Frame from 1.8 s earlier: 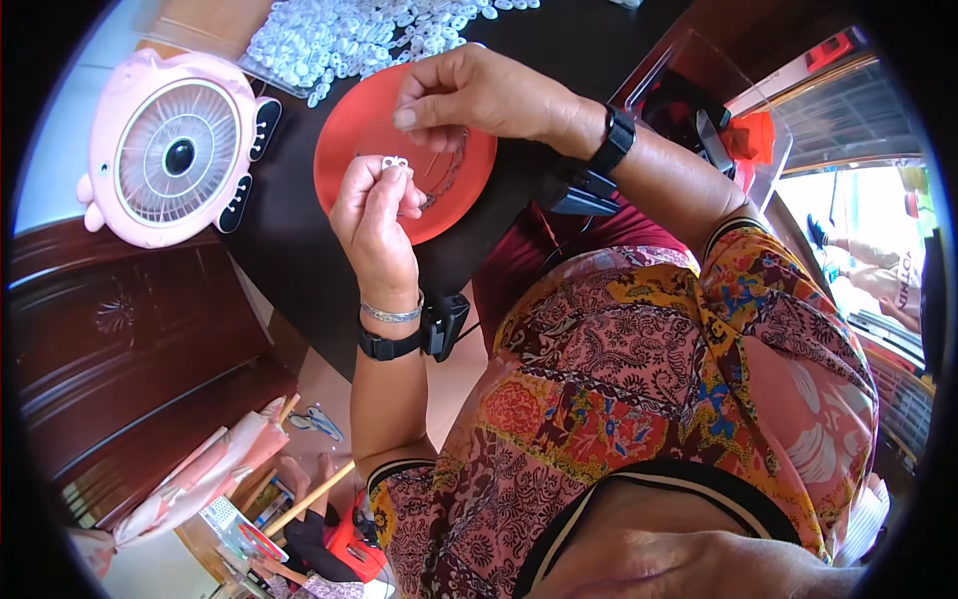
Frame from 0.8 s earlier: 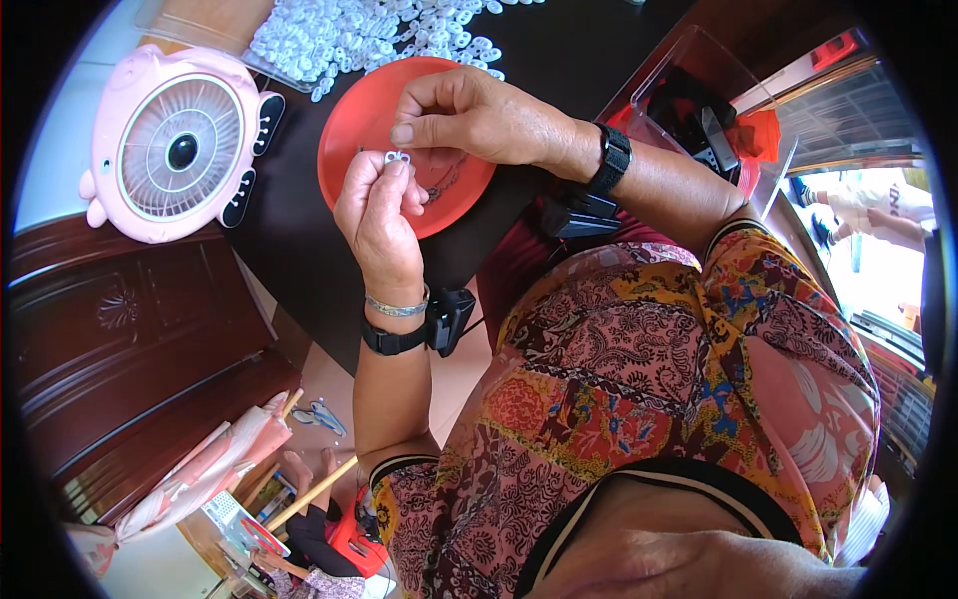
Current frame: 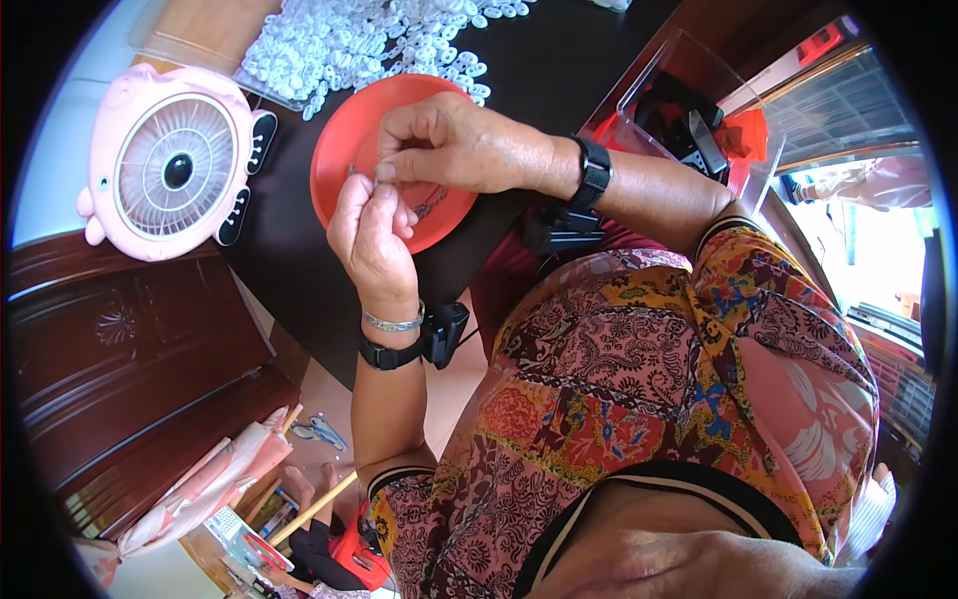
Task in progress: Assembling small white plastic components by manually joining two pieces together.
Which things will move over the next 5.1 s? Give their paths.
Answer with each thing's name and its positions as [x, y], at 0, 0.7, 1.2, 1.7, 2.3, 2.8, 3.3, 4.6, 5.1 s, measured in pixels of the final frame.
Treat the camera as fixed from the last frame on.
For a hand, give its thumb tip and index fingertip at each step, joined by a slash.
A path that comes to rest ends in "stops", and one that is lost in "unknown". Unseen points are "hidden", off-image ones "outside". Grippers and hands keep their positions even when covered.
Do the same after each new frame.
small white plastic piece: [380, 183] [288, 190] [257, 193] [289, 203] [341, 223] [354, 216] [405, 152] [385, 164] [396, 165]
small white plastic piece: hidden hidden hidden hidden hidden hidden [435, 69] [393, 128] [394, 142]
small metal pin: hidden hidden hidden [287, 194] [337, 214] [352, 206] [405, 142] [384, 154] [396, 157]
left hand: [383, 181]/[399, 196] [289, 193]/[294, 203] [261, 203]/[271, 208] [285, 206]/[298, 215] [336, 226]/[348, 233] [349, 216]/[364, 222] [399, 161]/[417, 162] [378, 171]/[396, 174] [392, 167]/[404, 185]
right hand: [387, 172]/[396, 172] [507, 79]/[502, 77] [457, 78]/[459, 74] [448, 53]/[450, 48] [458, 6]/outside [478, 6]/outside [446, 68]/[430, 64] [405, 125]/[394, 124] [407, 140]/[392, 136]

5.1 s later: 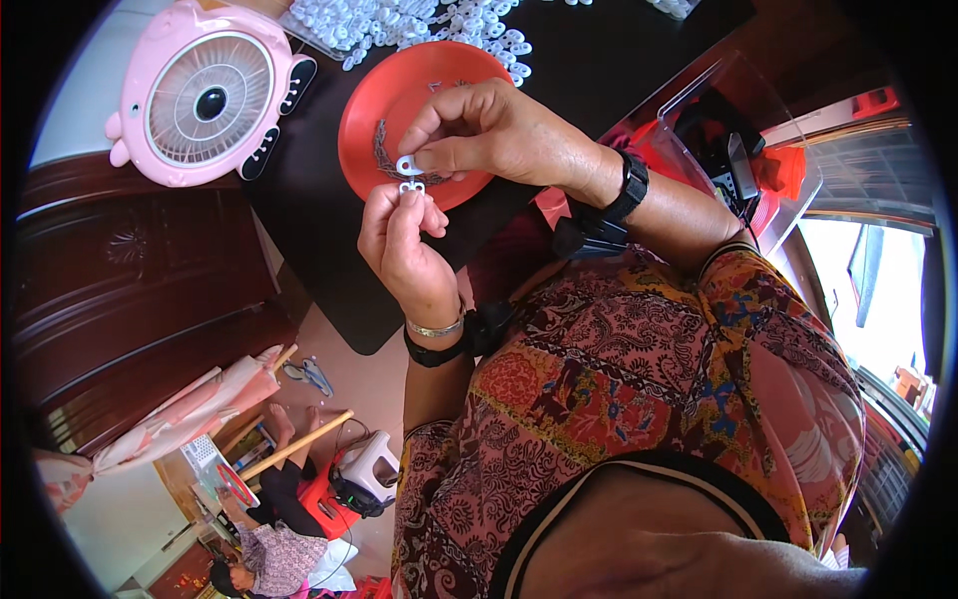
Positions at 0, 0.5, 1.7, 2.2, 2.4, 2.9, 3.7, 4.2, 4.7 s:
small white plastic piece: [412, 187] [417, 187] [414, 181] [412, 182] [419, 183] [410, 182] [418, 179] [423, 183] [441, 195]
small white plastic piece: [409, 165] [410, 165] [425, 176] [415, 176] [422, 176] [412, 174] [420, 172] [428, 176] [447, 191]
left hand: [407, 189]/[420, 208] [412, 188]/[428, 206] [406, 185]/[433, 184] [408, 183]/[429, 189] [413, 184]/[433, 194] [401, 183]/[423, 191] [408, 179]/[432, 186] [417, 183]/[438, 194] [418, 194]/[445, 200]
right hand: [422, 163]/[407, 157] [423, 166]/[411, 162] [442, 195]/[425, 175] [439, 188]/[438, 178] [439, 185]/[448, 180] [445, 187]/[454, 184] [445, 185]/[455, 184] [444, 190]/[448, 180] [459, 224]/[440, 186]

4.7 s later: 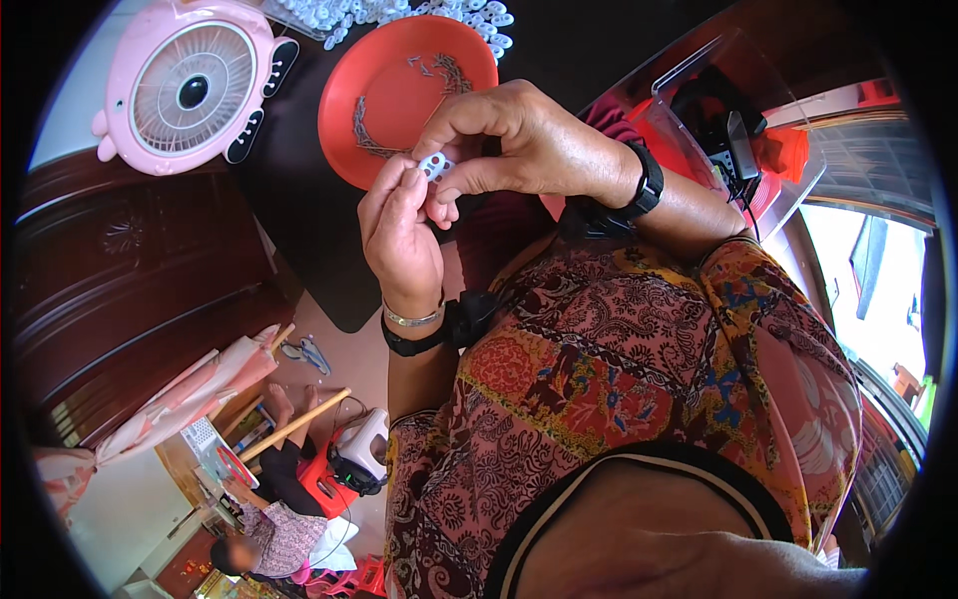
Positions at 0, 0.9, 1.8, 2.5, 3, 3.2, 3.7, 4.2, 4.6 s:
red plastic plate: [407, 105] [407, 105] [407, 105] [407, 105] [407, 105] [407, 105] [440, 135] [413, 109] [431, 107]
small white plastic piece: [428, 169] [447, 189] hidden hidden hidden hidden hidden hidden hidden
small white plastic piece: [434, 165] [451, 185] hidden hidden hidden hidden hidden hidden hidden
left hand: [404, 169]/[433, 175] [413, 189]/[438, 205] [411, 195]/[442, 209] [362, 179]/[396, 189] [280, 67]/[306, 79] [292, 78]/[313, 87] [343, 121]/[338, 127] [315, 116]/[320, 112] [326, 118]/[332, 106]
right hand: [447, 199]/[426, 159] [454, 219]/[451, 186] [509, 44]/[497, 8] outside outside outside outside outside outside

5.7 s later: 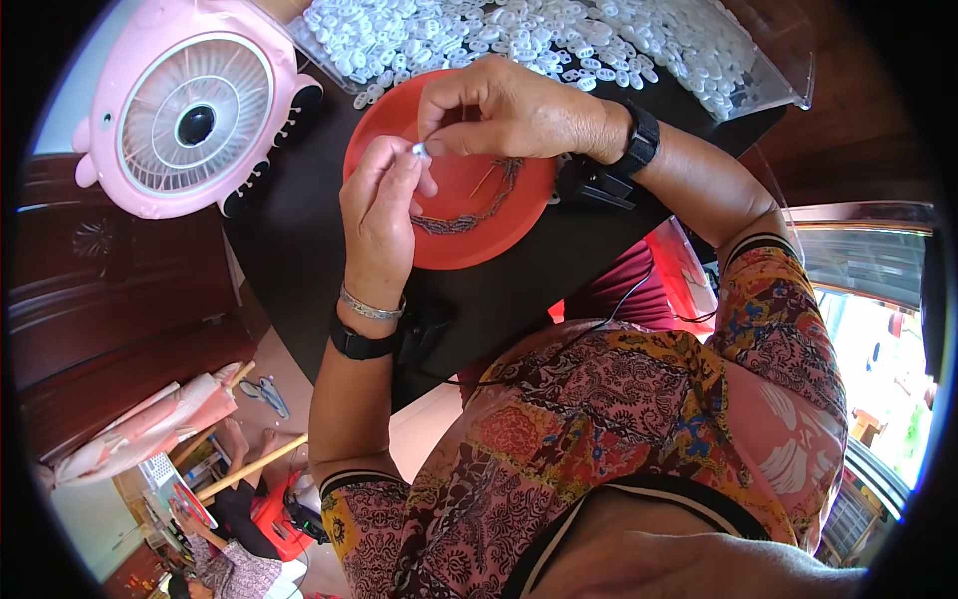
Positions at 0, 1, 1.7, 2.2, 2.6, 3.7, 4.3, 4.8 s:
small white plastic piece: [421, 150] [424, 154] [384, 152] [384, 150] [417, 154] [414, 154] [422, 157] [424, 158]
left hand: [413, 153]/[425, 167] [420, 156]/[423, 174] [373, 153]/[391, 162] [375, 150]/[394, 156] [413, 159]/[422, 160] [411, 158]/[420, 157] [425, 159]/[430, 171] [425, 160]/[430, 175]
right hand: [435, 149]/[431, 142] [441, 155]/[438, 145] [506, 161]/[494, 141] [453, 129]/[448, 119] [445, 130]/[435, 125] [441, 147]/[431, 136] [440, 153]/[433, 141] [439, 155]/[432, 145]

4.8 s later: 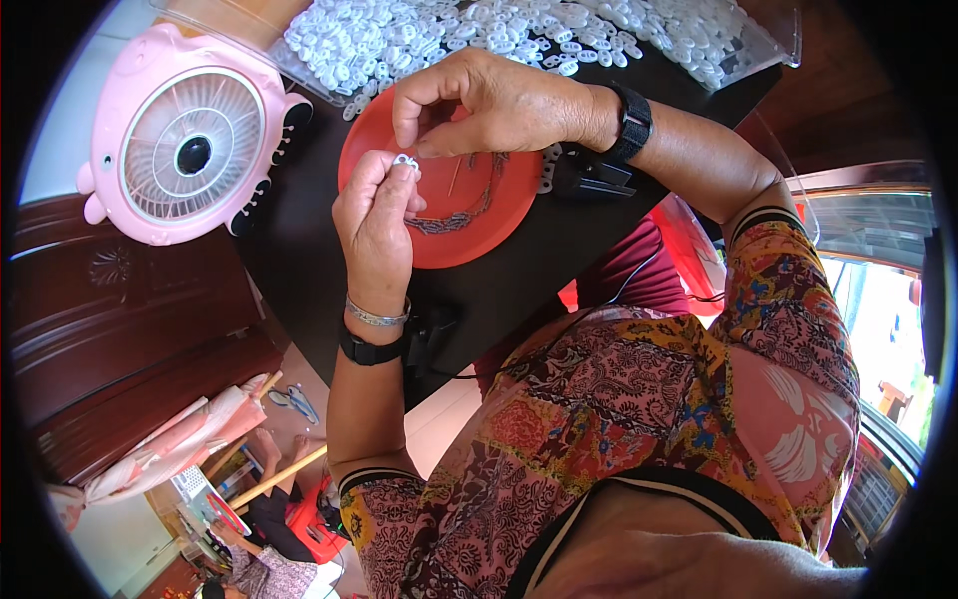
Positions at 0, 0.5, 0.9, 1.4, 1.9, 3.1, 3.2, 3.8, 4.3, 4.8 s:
small metal pin: [413, 151] [412, 153] [407, 155] [401, 156] [396, 158] [402, 154] [404, 153] [391, 154] [398, 151] [401, 153]
small white plastic piece: hidden hidden hidden hidden hidden [424, 91] [412, 128] [414, 154] [399, 133] [399, 135]
left hand: [406, 164]/[413, 178] [408, 166]/[415, 179] [409, 165]/[418, 178] [414, 169]/[425, 187] [387, 172]/[403, 184] [389, 170]/[413, 173] [391, 170]/[417, 170] [379, 170]/[410, 169] [391, 164]/[408, 176] [393, 167]/[409, 179]
right hand: [416, 158]/[409, 149] [417, 157]/[411, 149] [418, 162]/[411, 153] [422, 168]/[413, 157] [447, 62]/[446, 56] [422, 78]/[429, 85] [412, 113]/[418, 121] [420, 153]/[412, 155] [412, 134]/[397, 130] [410, 141]/[399, 132]

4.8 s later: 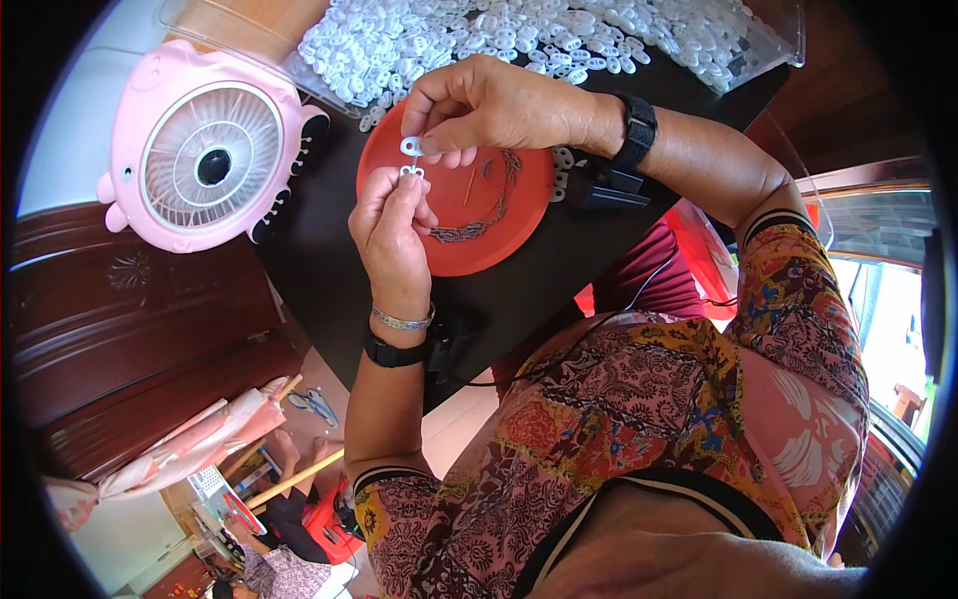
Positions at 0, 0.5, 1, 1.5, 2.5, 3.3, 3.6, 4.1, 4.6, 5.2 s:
small white plastic piece: [412, 172] [415, 173] [416, 173] [418, 172] [425, 189] hidden hidden hidden hidden hidden
small white plastic piece: [412, 145] [416, 154] [417, 160] [424, 169] [428, 186] hidden hidden hidden hidden hidden
small white plastic piece: hidden hidden hidden hidden hidden hidden [482, 48] [452, 85] [445, 173] [394, 174]
left hand: [407, 176]/[423, 187] [411, 177]/[427, 188] [409, 175]/[431, 181] [410, 171]/[436, 167] [406, 185]/[433, 190] [406, 178]/[430, 173] [404, 177]/[426, 174] [402, 180]/[424, 174] [443, 174]/[455, 182] [388, 181]/[399, 181]
right hand: [423, 151]/[412, 142] [421, 157]/[420, 149] [437, 186]/[423, 158] [443, 197]/[425, 167] [443, 200]/[434, 188] [495, 27]/[490, 20] [482, 56]/[475, 51] [452, 78]/[441, 77] [437, 171]/[435, 167] [455, 156]/[442, 152]

